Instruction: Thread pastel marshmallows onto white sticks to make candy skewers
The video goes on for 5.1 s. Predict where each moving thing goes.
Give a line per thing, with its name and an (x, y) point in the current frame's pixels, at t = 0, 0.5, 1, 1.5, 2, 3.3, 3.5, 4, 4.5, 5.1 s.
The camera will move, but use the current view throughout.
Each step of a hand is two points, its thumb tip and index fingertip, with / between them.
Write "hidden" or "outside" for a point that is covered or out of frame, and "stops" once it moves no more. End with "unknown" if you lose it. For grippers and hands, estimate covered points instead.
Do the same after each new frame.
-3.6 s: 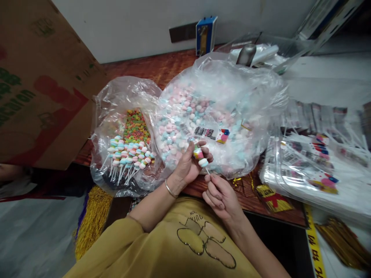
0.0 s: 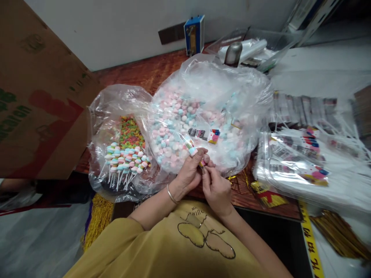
pastel marshmallow skewer: (198, 158) (191, 155) (193, 160) (202, 168) (189, 167) (217, 180) (217, 180) (210, 165) (226, 208) (190, 189)
clear printed candy wrapper: (193, 151) (189, 151) (192, 157) (202, 166) (189, 166) (219, 180) (219, 180) (211, 163) (227, 209) (189, 186)
gold twist tie: hidden hidden hidden hidden (235, 187) (202, 187) (201, 185) (202, 179) (204, 191) (190, 209)
left hand: (201, 149)/(204, 151) (205, 161)/(209, 161) (205, 174)/(207, 172) (208, 194)/(208, 189) (190, 179)/(190, 182) (199, 188)/(204, 183) (199, 185)/(204, 183) (205, 183)/(202, 183) (197, 189)/(202, 191) unknown
right hand: (203, 170)/(202, 172) (202, 174)/(197, 177) (206, 183)/(201, 185) (205, 191)/(205, 199) (239, 197)/(235, 195) (202, 192)/(202, 189) (203, 190)/(203, 187) (208, 181)/(208, 175) (207, 192)/(209, 192) (200, 217)/(194, 215)

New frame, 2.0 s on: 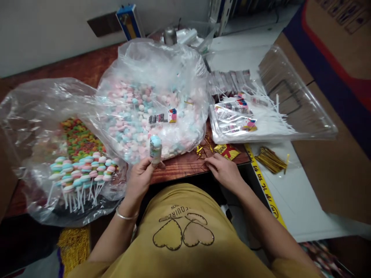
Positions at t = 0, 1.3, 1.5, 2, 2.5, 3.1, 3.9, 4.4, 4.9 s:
pastel marshmallow skewer: (155, 151) (184, 153) (184, 153) (174, 142) (193, 170) (154, 164) (91, 191) (113, 237) hidden
clear printed candy wrapper: (155, 149) (185, 152) (185, 152) (174, 139) (194, 170) (153, 162) (91, 190) (113, 237) hidden
gold twist tie: (203, 157) (173, 164) (172, 163) (170, 157) (172, 165) (160, 182) hidden hidden hidden
left hand: (159, 161)/(161, 165) (170, 166)/(174, 160) (170, 164)/(174, 161) (173, 158)/(172, 161) (165, 164)/(168, 164) unknown
right hand: (208, 163)/(205, 163) (174, 169)/(174, 167) (175, 167)/(174, 164) (177, 157)/(176, 152) (173, 163)/(178, 164) (169, 185)/(164, 186) (96, 190)/(101, 190) (131, 224)/(132, 226) (171, 115)/(171, 108)

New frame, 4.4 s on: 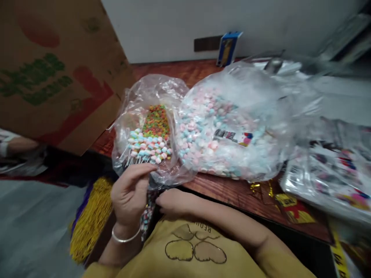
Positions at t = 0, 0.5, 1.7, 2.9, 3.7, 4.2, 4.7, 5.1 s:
clear printed candy wrapper: (233, 137) (234, 135) (232, 152) (224, 158) (220, 159) stops
left hand: (155, 171)/(161, 168) (215, 157)/(225, 158) (242, 151)/(233, 153) (225, 154)/(217, 156) unknown
right hand: (163, 210)/(165, 212) (245, 136)/(248, 130) (243, 157)/(242, 162) (233, 161)/(229, 164) (228, 165)/(225, 162) (231, 167)/(222, 166) (225, 168)/(222, 162) (231, 164)/(222, 160)

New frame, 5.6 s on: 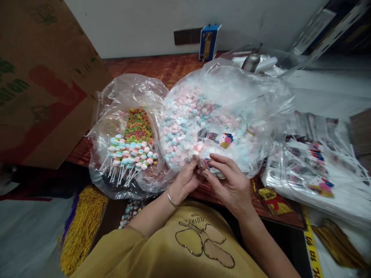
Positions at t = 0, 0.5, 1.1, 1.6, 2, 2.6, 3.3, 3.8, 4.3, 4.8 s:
clear printed candy wrapper: (199, 163) (179, 164) (65, 209) (107, 175) (147, 158) (160, 159) (169, 154) (172, 154) (177, 152) (176, 151)
pastel marshmallow skewer: hidden hidden hidden (125, 137) (182, 160) (188, 166) (186, 166) (187, 168) (187, 165) (187, 165)
left hand: (198, 154)/(200, 160) (176, 154)/(175, 166) (51, 207)/(70, 208) (94, 171)/(102, 180) (139, 153)/(143, 161) (155, 153)/(152, 158) (172, 148)/(171, 144) (180, 147)/(177, 148) (182, 145)/(186, 152) (180, 144)/(185, 157)
right hand: (207, 172)/(206, 164) (206, 170)/(203, 161) (102, 171)/(96, 169) (140, 161)/(138, 155) (211, 181)/(204, 173) (222, 190)/(214, 179) (204, 191)/(195, 190) (208, 193)/(202, 183) (200, 189)/(193, 187) (205, 184)/(200, 194)

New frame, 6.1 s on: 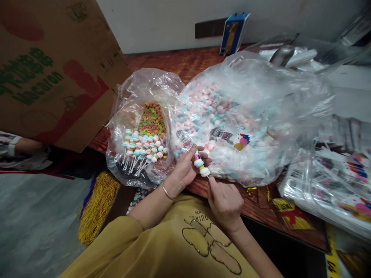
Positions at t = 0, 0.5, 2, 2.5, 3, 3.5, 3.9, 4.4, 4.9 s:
clear printed candy wrapper: (190, 147) (196, 147) (194, 148) (192, 146) (196, 145) (198, 145) (195, 146) (198, 144) (200, 143)
pastel marshmallow skewer: (199, 162) (203, 160) (202, 164) (204, 161) (206, 162) (206, 162) (206, 163) (207, 163) (208, 159)
left hand: (198, 144)/(202, 150) (205, 150)/(207, 157) (200, 150)/(206, 148) (199, 147)/(203, 149) (203, 148)/(202, 151) (204, 148)/(207, 150) (204, 145)/(207, 153) (204, 149)/(207, 150) (208, 146)/(212, 153)
right hand: (210, 185)/(207, 178) (209, 181)/(206, 180) (213, 182)/(208, 186) (214, 180)/(208, 181) (215, 182)/(213, 175) (217, 179)/(210, 182) (216, 181)/(213, 177) (215, 180)/(212, 186) (215, 177)/(212, 181)

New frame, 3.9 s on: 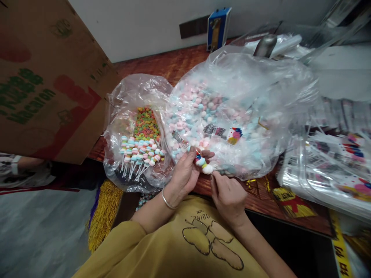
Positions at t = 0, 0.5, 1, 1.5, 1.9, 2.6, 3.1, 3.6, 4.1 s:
clear printed candy wrapper: (187, 146) (189, 144) (191, 142) (192, 142) (190, 142) (195, 137) stops
pastel marshmallow skewer: (201, 161) (201, 161) (201, 157) (199, 157) (201, 156) (206, 152) (204, 155) (201, 152) (201, 151)
left hand: (195, 144)/(200, 151) (194, 147)/(199, 149) (199, 144)/(205, 150) (195, 140)/(201, 147) (195, 142)/(200, 143) (212, 153)/(209, 145) (201, 134)/(203, 131) (194, 134)/(201, 137) (196, 135)/(201, 141)
right hand: (212, 178)/(210, 174) (211, 177)/(209, 184) (210, 174)/(208, 178) (208, 173)/(206, 177) (212, 170)/(205, 177) (215, 172)/(211, 173) (213, 172)/(210, 175) (211, 171)/(206, 175) (209, 173)/(207, 174)

